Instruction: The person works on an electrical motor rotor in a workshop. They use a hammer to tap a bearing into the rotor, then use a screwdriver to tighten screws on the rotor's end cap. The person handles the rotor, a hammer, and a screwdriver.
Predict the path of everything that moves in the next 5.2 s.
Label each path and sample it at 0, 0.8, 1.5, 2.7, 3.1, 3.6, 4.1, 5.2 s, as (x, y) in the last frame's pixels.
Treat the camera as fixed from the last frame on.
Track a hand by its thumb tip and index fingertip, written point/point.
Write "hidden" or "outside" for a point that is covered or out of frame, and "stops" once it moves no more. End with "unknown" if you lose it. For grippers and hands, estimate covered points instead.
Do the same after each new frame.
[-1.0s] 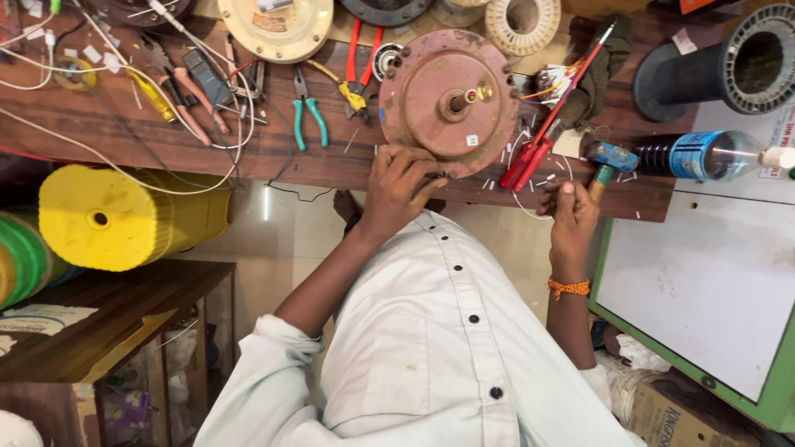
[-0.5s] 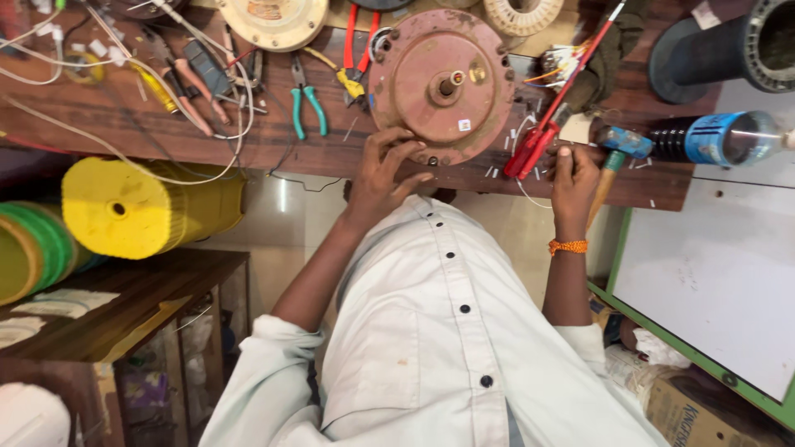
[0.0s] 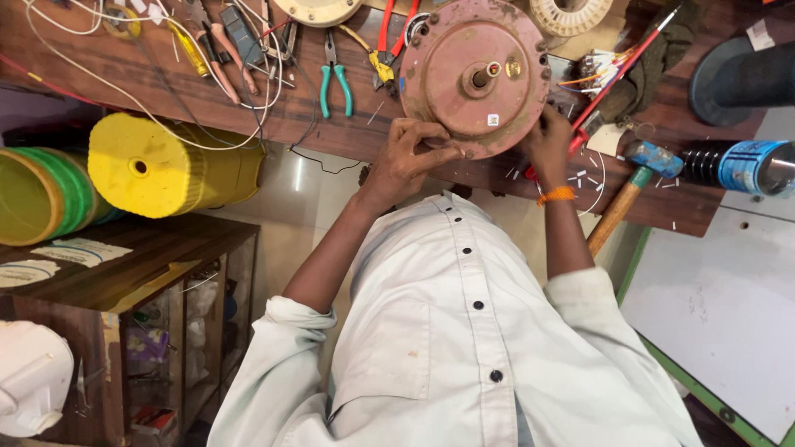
green-handled screwdriver: hidden hidden (528, 150) (507, 159) (527, 152) (514, 156) hidden hidden
left hand: (441, 163)/(456, 151) (459, 162)/(460, 139) (459, 161)/(461, 139) (467, 158)/(470, 137) (465, 162)/(468, 141) (465, 163)/(468, 140) (462, 166)/(468, 134) (444, 169)/(453, 148)
right hand: (525, 109)/(527, 108) (507, 79)/(509, 47) (507, 156)/(569, 104) (505, 161)/(492, 140) (521, 158)/(529, 134) (511, 161)/(508, 140) (489, 172)/(478, 149) (463, 173)/(461, 153)

